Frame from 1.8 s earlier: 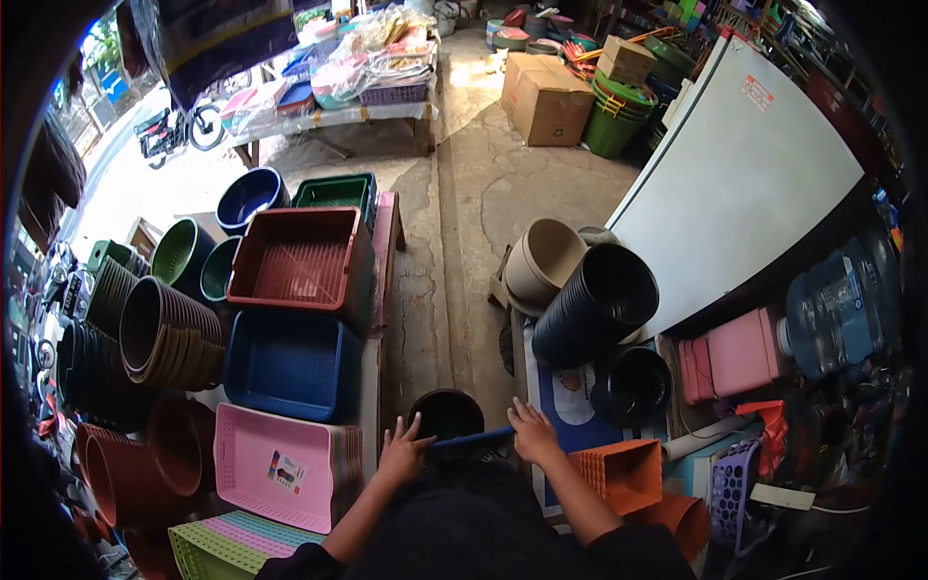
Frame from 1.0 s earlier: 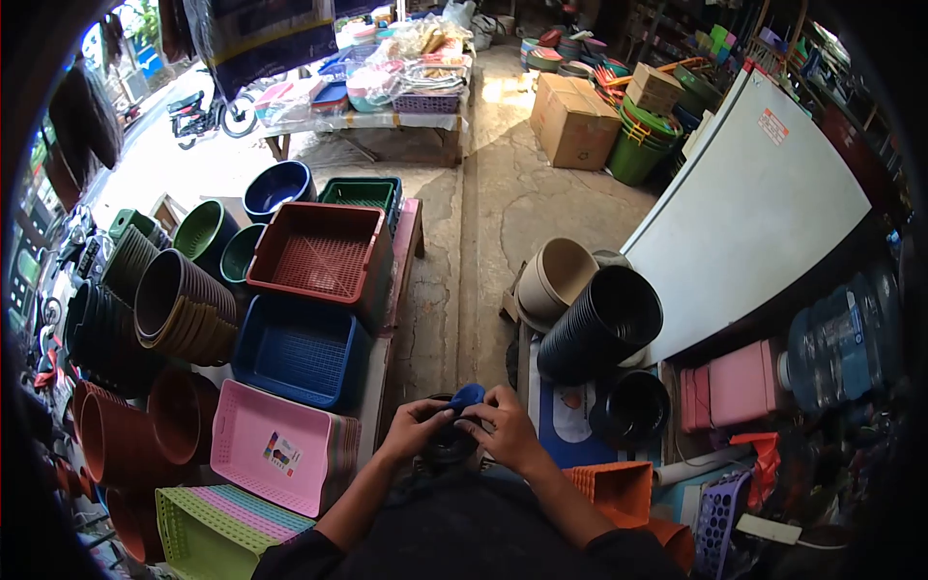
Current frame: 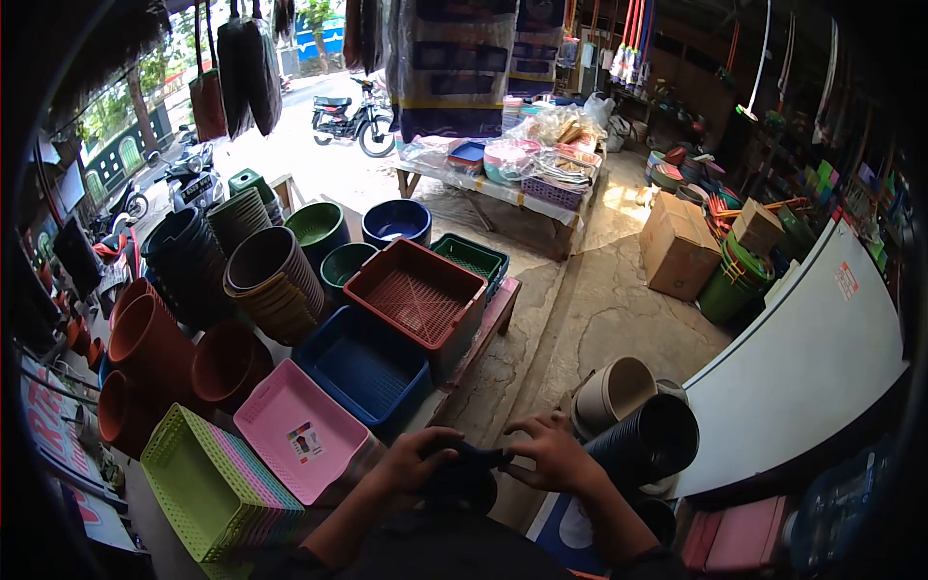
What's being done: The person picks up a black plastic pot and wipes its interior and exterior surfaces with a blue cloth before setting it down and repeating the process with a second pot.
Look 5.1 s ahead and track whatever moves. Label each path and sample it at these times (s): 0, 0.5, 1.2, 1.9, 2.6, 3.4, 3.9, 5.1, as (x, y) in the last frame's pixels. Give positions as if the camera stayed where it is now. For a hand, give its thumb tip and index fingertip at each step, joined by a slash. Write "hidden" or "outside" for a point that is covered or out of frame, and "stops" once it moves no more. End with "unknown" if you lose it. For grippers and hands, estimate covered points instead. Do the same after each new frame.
blue cloth: (476, 458) (457, 437) (480, 435) (477, 447) (476, 442) (488, 469) (486, 507) (505, 460)
black ribbed plastic pot: (461, 490) (461, 490) (461, 490) (461, 490) (461, 490) (461, 490) (461, 486) (481, 467)
left hand: (455, 454)/(455, 442) (428, 443)/(438, 430) (461, 428)/(462, 410) (460, 425)/(463, 410) (440, 422)/(473, 425) (448, 478)/(448, 473) (429, 488)/(423, 478) (441, 476)/(444, 456)
right hand: (507, 474)/(511, 458) (489, 424)/(498, 413) (504, 430)/(514, 403) (504, 441)/(511, 423) (508, 412)/(520, 402) (501, 472)/(496, 469) (492, 504)/(496, 503) (504, 473)/(519, 456)

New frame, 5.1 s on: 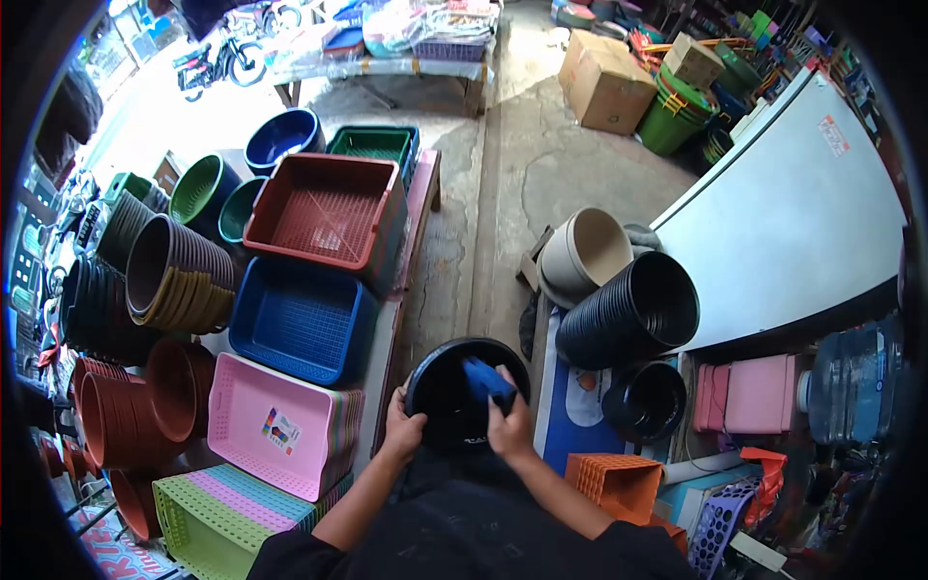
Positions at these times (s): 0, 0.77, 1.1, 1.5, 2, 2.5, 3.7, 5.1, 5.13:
blue cloth: (489, 381) hidden hidden hidden (423, 392) (437, 422) (455, 407) (466, 421) (466, 418)
black ribbed plastic pot: (464, 396) (481, 389) (464, 401) (472, 410) (476, 399) (460, 378) (471, 399) (443, 357) (444, 361)
left hand: (426, 420)/(419, 395) (431, 429)/(424, 390) (411, 431)/(401, 385) (420, 427)/(420, 386) (426, 404)/(422, 390) (416, 382)/(410, 367) (438, 406)/(430, 383) (390, 380)/(379, 343) (389, 376)/(375, 344)
right hand: (493, 399)/(503, 371) (476, 395)/(478, 392) (465, 427)/(472, 425) (505, 397)/(508, 395) (441, 377)/(416, 384) (434, 438)/(433, 414) (464, 397)/(430, 402) (476, 437)/(459, 421) (478, 434)/(462, 417)

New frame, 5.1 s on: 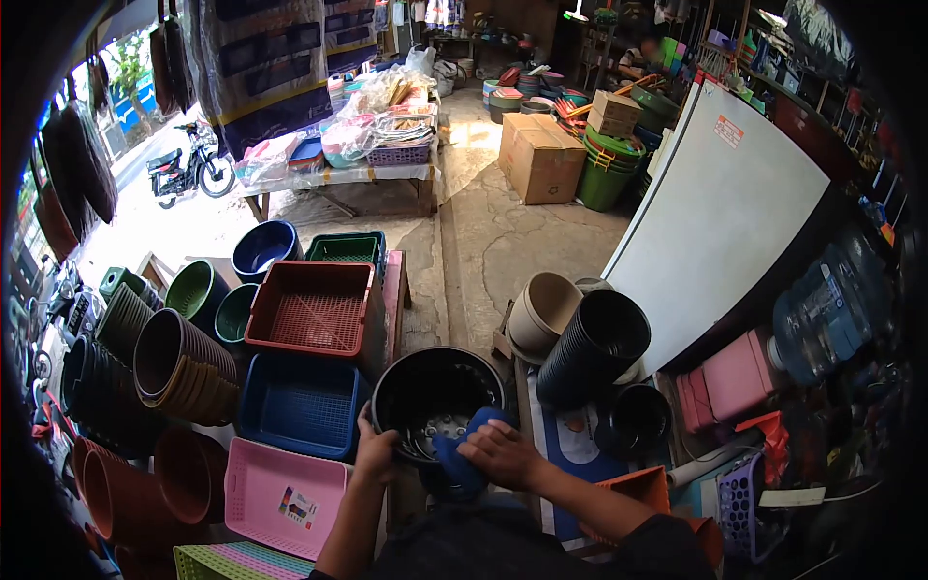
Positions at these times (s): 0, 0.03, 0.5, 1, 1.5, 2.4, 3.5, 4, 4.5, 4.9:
blue cloth: (467, 447) (466, 444) (471, 428) (462, 426) (528, 378) (440, 419) (422, 398) (430, 349) (458, 354) (466, 328)
black ribbed plastic pot: (438, 406) (440, 408) (443, 443) (451, 447) (456, 445) (446, 425) (396, 379) (424, 413) (398, 385) (436, 401)
left hand: (398, 430)/(384, 404) (397, 426)/(381, 403) (361, 410)/(380, 432) (449, 454)/(418, 437) (394, 443)/(392, 430) (414, 433)/(421, 424) (367, 393)/(392, 386) (399, 446)/(396, 425) (404, 414)/(396, 396) (433, 433)/(419, 412)
right hand: (478, 459)/(460, 446) (479, 456)/(462, 443) (483, 437)/(468, 410) (465, 438)/(466, 412) (513, 391)/(501, 386) (449, 471)/(413, 435) (406, 452)/(402, 407) (449, 370)/(432, 362) (452, 389)/(463, 348) (467, 349)/(456, 335)

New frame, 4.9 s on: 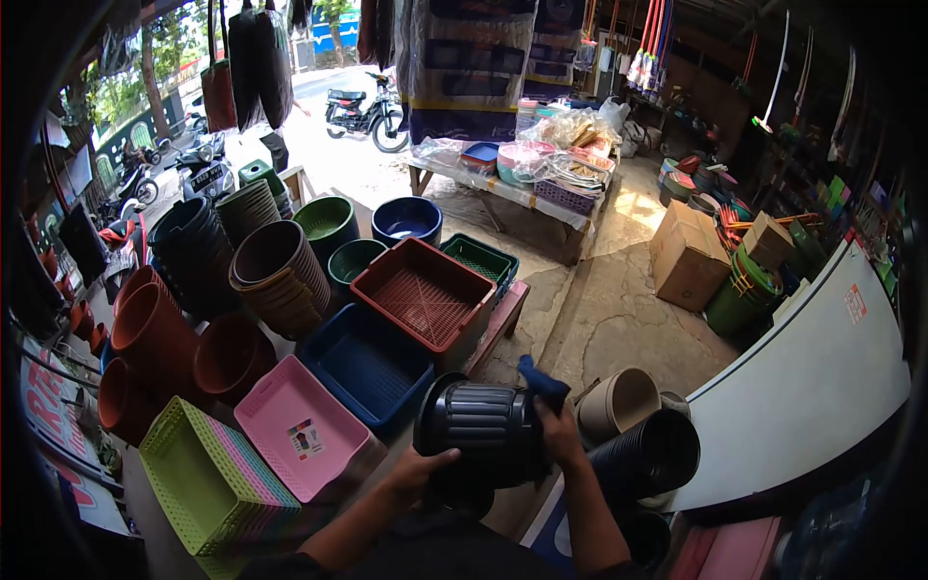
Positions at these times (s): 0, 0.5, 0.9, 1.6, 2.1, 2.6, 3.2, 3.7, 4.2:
blue cloth: (544, 384) (537, 412) (559, 404) (575, 436) (527, 483) (562, 558) outside outside outside
black ribbed plastic pot: (481, 429) (468, 412) (484, 431) (493, 420) (508, 419) (563, 509) (657, 552) (644, 546) (643, 546)
left hand: (462, 453)/(462, 429) (441, 429)/(450, 408) (450, 445)/(460, 426) (462, 431)/(469, 413) (496, 439)/(497, 432) (528, 562)/(537, 555) (622, 541)/(628, 522) (622, 533)/(627, 516) (618, 535)/(616, 520)
right hand: (534, 403)/(532, 386) (531, 448)/(533, 412) (549, 426)/(547, 413) (580, 455)/(574, 440) (552, 489)/(546, 482) (583, 540)/(609, 540) outside/(675, 579) (644, 574)/(652, 579) (644, 572)/(653, 578)

